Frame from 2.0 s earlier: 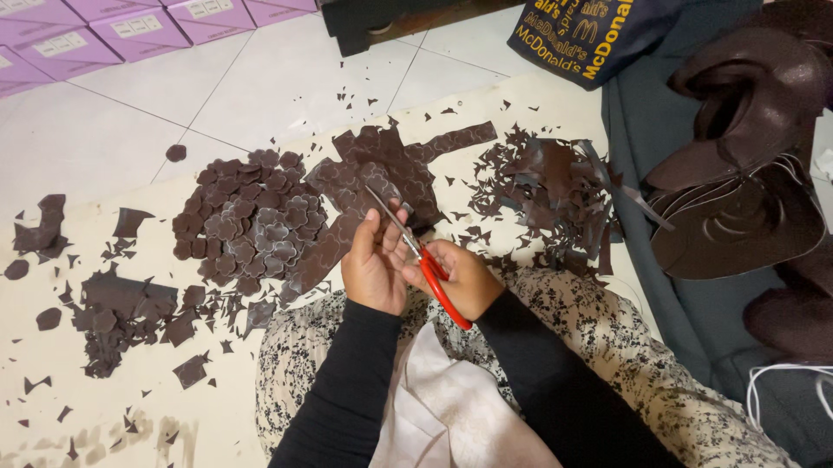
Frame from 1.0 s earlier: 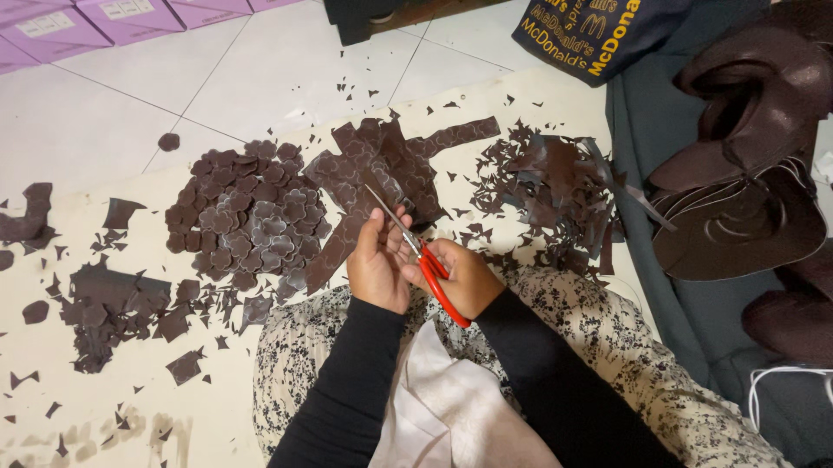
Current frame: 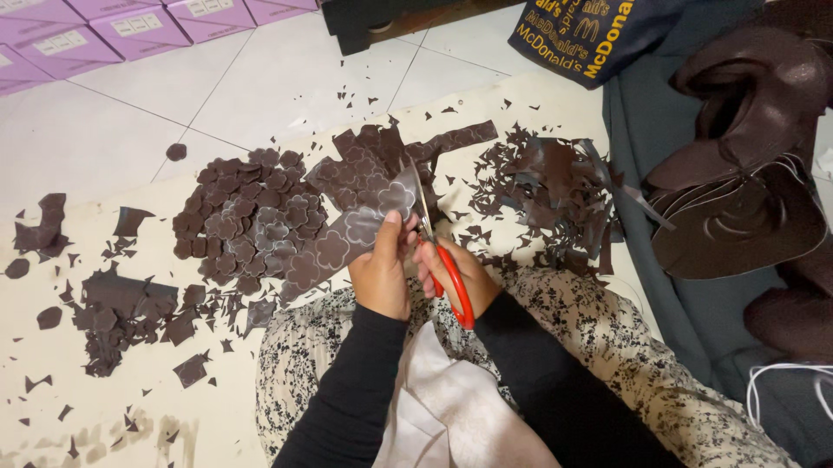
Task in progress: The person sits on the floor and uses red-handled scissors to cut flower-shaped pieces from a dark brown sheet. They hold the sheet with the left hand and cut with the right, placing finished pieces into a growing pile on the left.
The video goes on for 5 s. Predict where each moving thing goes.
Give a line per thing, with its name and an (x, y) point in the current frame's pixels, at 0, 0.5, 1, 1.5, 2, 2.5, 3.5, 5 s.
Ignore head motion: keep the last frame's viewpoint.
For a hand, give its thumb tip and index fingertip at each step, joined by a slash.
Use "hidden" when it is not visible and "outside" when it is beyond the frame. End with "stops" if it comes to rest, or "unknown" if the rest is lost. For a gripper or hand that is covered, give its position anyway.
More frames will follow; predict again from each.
red-handled scissors: (433, 242) (429, 246) (429, 248) (425, 252) (424, 255) (420, 259) (428, 252) (428, 253)
brown strip with flower outlines: (349, 234) (334, 240) (320, 229) (320, 230) (312, 225) (305, 214) (327, 211) (327, 221)
left hand: (390, 219)/(407, 220) (382, 218)/(388, 212) (372, 216)/(380, 216) (379, 210)/(381, 208) (371, 215)/(376, 214) (363, 214)/(360, 213) (372, 209)/(366, 205) (381, 216)/(379, 217)
right hand: (429, 247)/(417, 263) (422, 247)/(419, 272) (418, 250)/(425, 277) (415, 258)/(413, 274) (411, 262)/(413, 279) (406, 269)/(422, 290) (418, 255)/(419, 280) (417, 256)/(417, 279)

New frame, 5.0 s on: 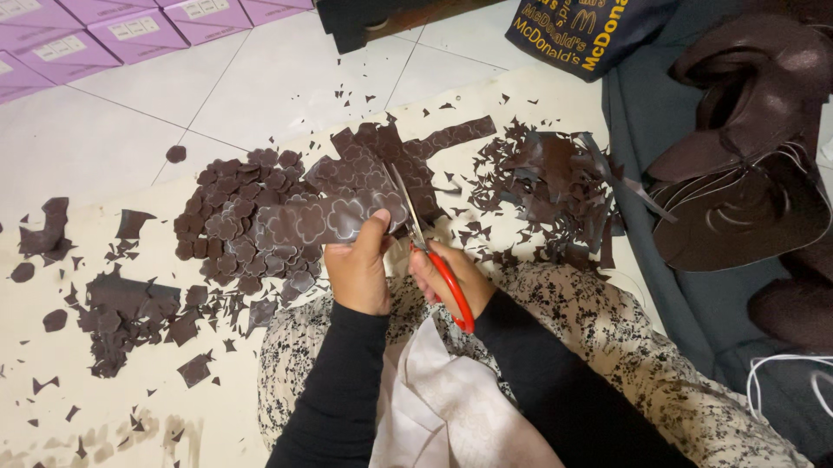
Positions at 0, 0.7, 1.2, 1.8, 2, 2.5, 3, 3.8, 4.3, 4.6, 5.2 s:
brown strip with flower outlines: (325, 220) (325, 221) (317, 219) (301, 215) (303, 214) (310, 212) (303, 214) (321, 202) stops
left hand: (379, 214)/(378, 214) (374, 215)/(377, 216) (363, 212)/(364, 214) (351, 212)/(349, 212) (356, 212)/(358, 217) (376, 209)/(376, 214) (365, 212)/(355, 204) (362, 217)/(352, 201) (362, 223)/(354, 203) (368, 218)/(355, 200) (359, 214)/(348, 197)
right hand: (416, 253)/(417, 276) (415, 256)/(417, 277) (412, 260)/(425, 283) (403, 264)/(430, 285) (406, 263)/(425, 283) (411, 257)/(426, 281) (405, 266)/(428, 289) (410, 262)/(430, 286) (413, 257)/(421, 284) stops

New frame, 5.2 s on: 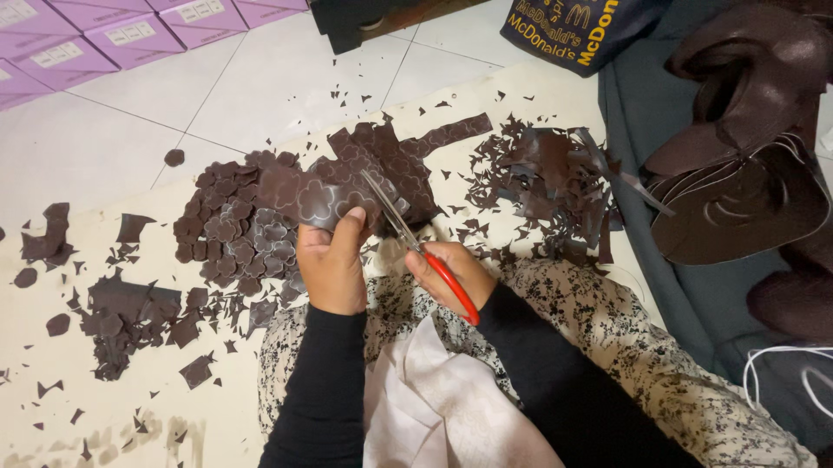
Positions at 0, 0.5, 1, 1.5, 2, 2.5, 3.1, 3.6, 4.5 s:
brown strip with flower outlines: (316, 198) (343, 178) (384, 175) (388, 149) (349, 174) (358, 186) (353, 177) (354, 184) (348, 185)
left hand: (355, 214)/(344, 197) (368, 218)/(358, 192) (372, 211)/(368, 194) (388, 226)/(388, 221) (367, 215)/(363, 201) (368, 223)/(371, 209) (376, 220)/(380, 209) (376, 220)/(382, 203) (371, 220)/(373, 207)
right hand: (409, 255)/(418, 278) (409, 257)/(406, 270) (406, 266)/(404, 275) (425, 251)/(416, 260) (417, 262)/(416, 277) (415, 266)/(416, 279) (415, 265)/(416, 277) (416, 264)/(414, 278) (414, 261)/(425, 282)

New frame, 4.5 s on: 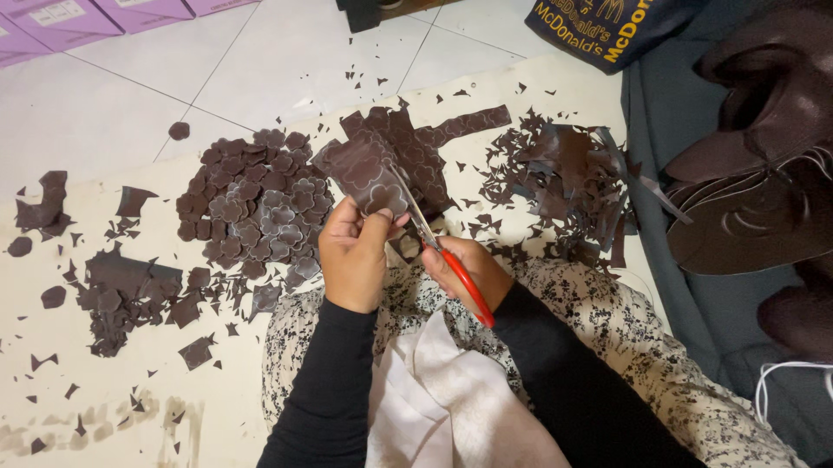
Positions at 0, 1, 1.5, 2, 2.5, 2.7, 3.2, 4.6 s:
brown strip with flower outlines: (363, 172) (358, 165) (359, 171) (357, 171) (363, 164) (363, 166) (375, 160) (342, 167)
left hand: (385, 209)/(388, 196) (387, 212)/(376, 183) (385, 211)/(378, 189) (381, 212)/(378, 192) (379, 204)/(368, 181) (380, 205)/(369, 176) (392, 209)/(383, 179) (391, 206)/(381, 186)

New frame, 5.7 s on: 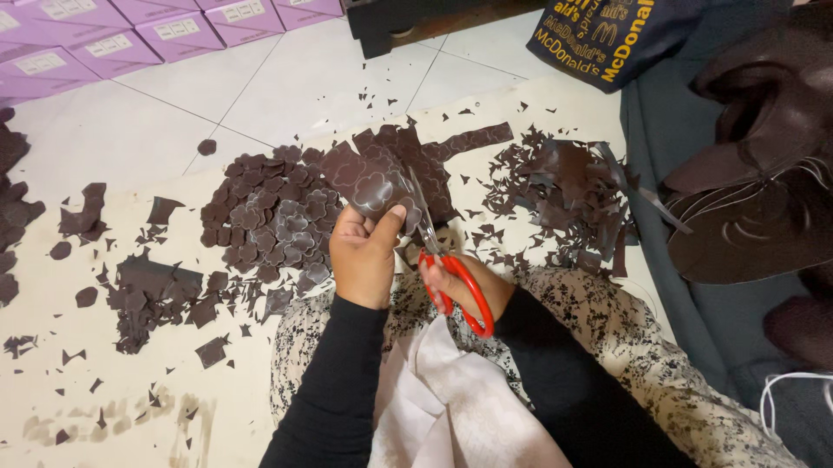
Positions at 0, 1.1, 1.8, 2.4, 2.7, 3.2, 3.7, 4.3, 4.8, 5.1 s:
brown strip with flower outlines: (368, 179) (362, 188) (347, 178) (362, 167) (365, 171) (366, 171) (388, 159) (395, 175) (395, 190) (408, 188)
left hand: (397, 210)/(389, 195) (397, 215)/(388, 195) (382, 215)/(377, 195) (387, 216)/(378, 190) (391, 216)/(384, 191) (390, 215)/(383, 190) (394, 213)/(398, 217) (383, 218)/(387, 223) (375, 216)/(380, 218) (386, 218)/(391, 220)
right hand: (431, 267)/(428, 289) (434, 261)/(437, 281) (428, 269)/(446, 288) (427, 274)/(430, 284) (425, 275)/(435, 283) (426, 269)/(445, 287) (428, 261)/(441, 280) (428, 268)/(440, 285) (424, 272)/(446, 291) (425, 271)/(436, 287)

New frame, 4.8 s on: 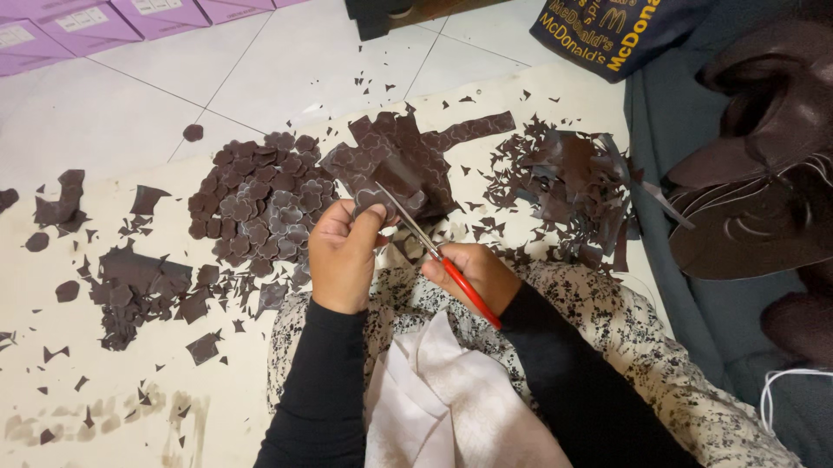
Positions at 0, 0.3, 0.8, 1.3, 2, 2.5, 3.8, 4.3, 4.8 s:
brown strip with flower outlines: (396, 182) (409, 180) (413, 170) (409, 158) (396, 161) (401, 166) (412, 168) (416, 179) (415, 181)
left hand: (375, 209)/(380, 212) (386, 211)/(390, 213) (391, 206)/(393, 203) (396, 208)/(398, 214) (390, 208)/(391, 213) (383, 207)/(383, 215) (390, 206)/(394, 207) (390, 210)/(390, 212) (388, 212)/(389, 214)
right hand: (425, 267)/(447, 286) (426, 266)/(436, 281) (430, 262)/(436, 279) (431, 258)/(435, 278) (428, 258)/(441, 281) (428, 262)/(444, 283) (426, 262)/(435, 279) (427, 262)/(422, 276) (422, 270)/(425, 280)

